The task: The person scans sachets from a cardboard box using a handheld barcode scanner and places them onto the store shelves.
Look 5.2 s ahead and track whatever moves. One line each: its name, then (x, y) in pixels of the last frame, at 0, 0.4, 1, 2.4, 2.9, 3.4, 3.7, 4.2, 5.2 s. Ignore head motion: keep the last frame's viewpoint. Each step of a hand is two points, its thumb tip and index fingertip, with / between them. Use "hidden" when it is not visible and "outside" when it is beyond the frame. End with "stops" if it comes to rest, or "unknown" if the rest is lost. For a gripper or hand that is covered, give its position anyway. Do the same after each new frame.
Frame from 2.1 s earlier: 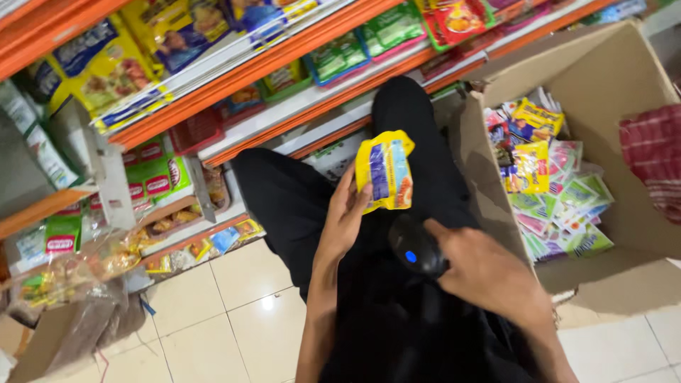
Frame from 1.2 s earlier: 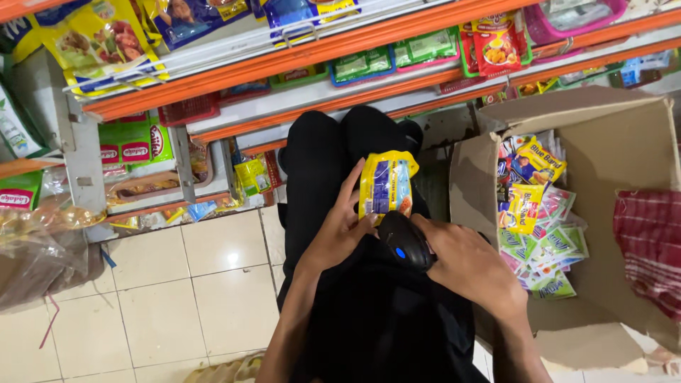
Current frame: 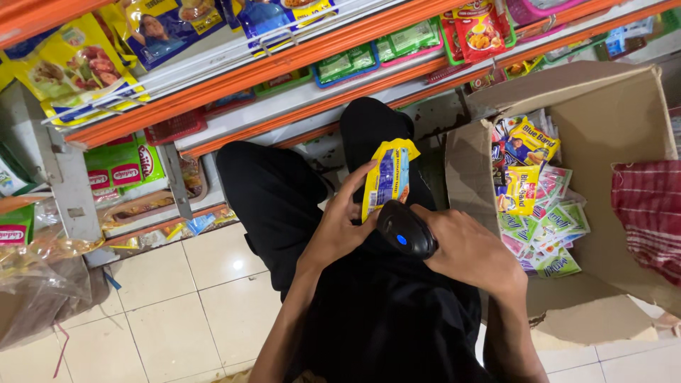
black handheld barcode scanner: (405, 229) (444, 182) (342, 103) (344, 120) (448, 164) (572, 155) (552, 155) (595, 181) (451, 222)
yellow and blue Blue Band sachet: (387, 178) (372, 197) (240, 163) (144, 62) (178, 28) hidden hidden hidden hidden
yellow and blue Blue Band sachet: (519, 189) (519, 189) (519, 189) (519, 189) (519, 189) (519, 189) (519, 189) (555, 188) (349, 152)
left hand: (383, 215)/(375, 161) (358, 217)/(351, 174) (270, 231)/(203, 150) (209, 66)/(204, 58) (330, 92)/(329, 80) (519, 223)/(524, 215) (519, 221)/(518, 214) (519, 224)/(528, 216) (339, 174)/(342, 164)
right hand: (419, 245)/(414, 223) (407, 205)/(419, 186) (303, 125)/(315, 106) (319, 143)/(317, 124) (420, 178)/(416, 169) (549, 171)/(563, 167) (536, 164)/(559, 157) (562, 192)/(580, 185) (424, 232)/(432, 250)

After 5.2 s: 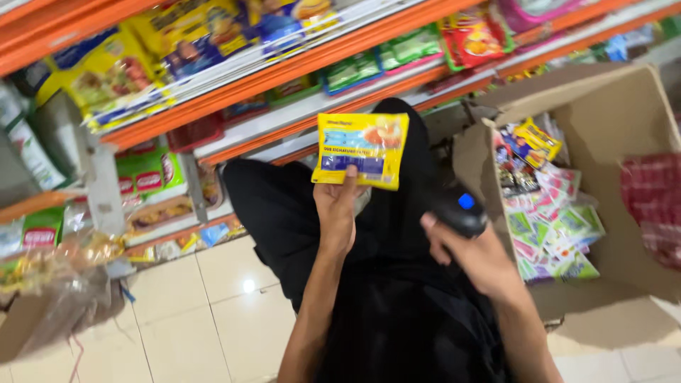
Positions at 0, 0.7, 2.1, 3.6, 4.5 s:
black handheld barcode scanner: (455, 206) (416, 215) (285, 126) (441, 157) (510, 181)
yellow and blue Blue Band sachet: (361, 150) (355, 148) (196, 90) hidden hidden
left hand: (351, 169)/(355, 161) (352, 170)/(347, 156) (174, 86)/(156, 77) (342, 137)/(327, 115) (528, 219)/(534, 213)
right hand: (431, 217)/(439, 233) (386, 230)/(397, 243) (240, 143)/(251, 143) (404, 163)/(410, 146) (493, 205)/(506, 186)

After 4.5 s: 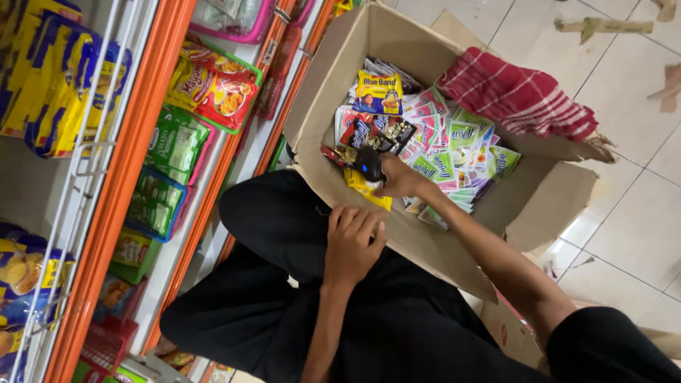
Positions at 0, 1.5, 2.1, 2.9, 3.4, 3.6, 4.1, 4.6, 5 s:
black handheld barcode scanner: (368, 165) (334, 329) (324, 346) (287, 306) outside (218, 310) (273, 205) (279, 181) (294, 168)
yellow 5in1 sachet: (367, 188) (230, 315) (233, 303) outside outside (125, 326) (77, 181) (65, 182) hidden
left hand: (383, 224)/(384, 213) (262, 333)/(240, 312) (262, 331)/(230, 304) (192, 369)/(227, 369) outside (170, 307)/(160, 274) (81, 179)/(60, 176) (79, 148)/(43, 133) (87, 160)/(48, 151)
right hand: (375, 194)/(369, 172) (326, 359)/(332, 343) (314, 369)/(323, 351) (260, 350)/(278, 333) outside (170, 344)/(177, 309) (229, 245)/(229, 217) (244, 226)/(244, 187) (262, 204)/(258, 175)

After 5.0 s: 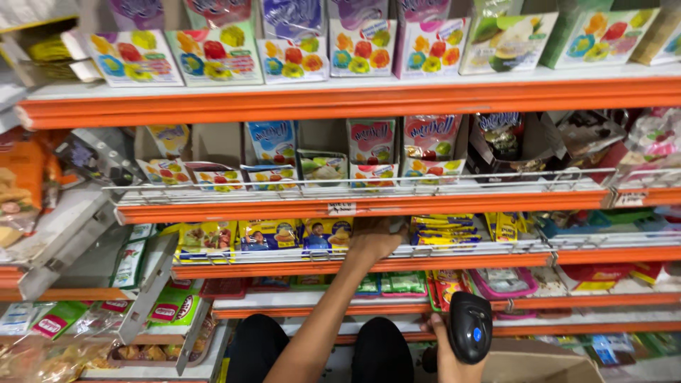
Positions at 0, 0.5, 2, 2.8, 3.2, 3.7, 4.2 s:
black handheld barcode scanner: (469, 327) hidden outside (390, 343) (356, 346) (330, 372) (344, 361)
yellow and blue Blue Band sachet: hidden hidden outside (352, 359) (313, 340) (311, 327) (312, 332)
left hand: (410, 228)/(393, 209) (433, 283)/(437, 267) outside (347, 360)/(349, 349) (304, 349)/(302, 331) (304, 341)/(304, 330) (302, 341)/(303, 333)

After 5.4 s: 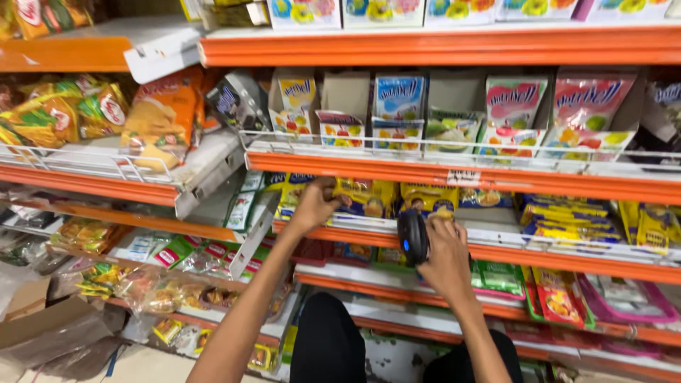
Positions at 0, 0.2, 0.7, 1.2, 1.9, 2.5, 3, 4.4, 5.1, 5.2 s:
black handheld barcode scanner: (413, 237) (406, 243) (409, 252) (409, 253) (408, 256) outside outside outside (478, 325) (477, 325)
yellow and blue Blue Band sachet: (360, 197) (366, 201) (365, 203) (370, 204) (370, 201) (396, 188) stops
yellow 5in1 sachet: outside outside outside outside outside outside outside outside (433, 313) (432, 313)
left hand: (348, 198)/(342, 186) (351, 202)/(344, 184) (383, 218)/(368, 216) (385, 224)/(373, 210) (385, 225)/(376, 214) (438, 250)/(427, 227) outside outside (424, 302)/(425, 302) (422, 301)/(420, 298)
right hand: (414, 252)/(418, 226) (410, 257)/(418, 230) (414, 264)/(422, 237) (413, 264)/(421, 237) (414, 268)/(417, 241) outside/(523, 369) outside outside (444, 328)/(451, 317) (442, 327)/(449, 317)

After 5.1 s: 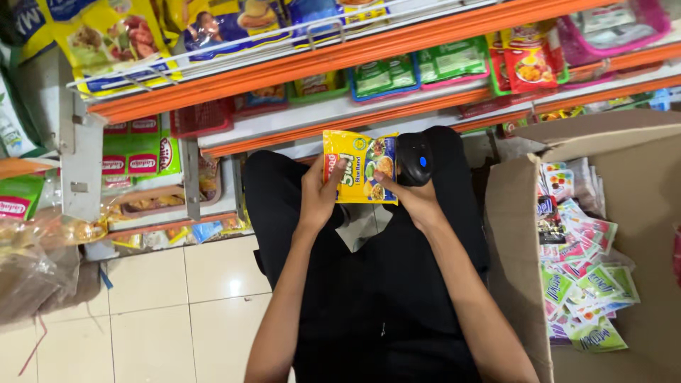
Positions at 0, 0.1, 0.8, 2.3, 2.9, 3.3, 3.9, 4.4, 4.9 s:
black handheld barcode scanner: (413, 159) (412, 158) (368, 199) (378, 187) (417, 172) (445, 110) outside (453, 41) (459, 46)
yellow 5in1 sachet: (362, 167) (361, 166) (331, 163) (304, 152) (356, 194) (389, 9) outside outside outside
left hand: (347, 162)/(349, 159) (344, 161)/(343, 157) (333, 169)/(288, 138) (320, 196)/(296, 140) (362, 207)/(337, 146) (406, 87)/(405, 44) outside outside outside
right hand: (378, 178)/(384, 159) (375, 177)/(381, 159) (355, 197)/(358, 181) (350, 199)/(355, 199) (380, 203)/(392, 181) (396, 120)/(413, 73) (465, 12)/outside (442, 52)/outside (442, 66)/outside

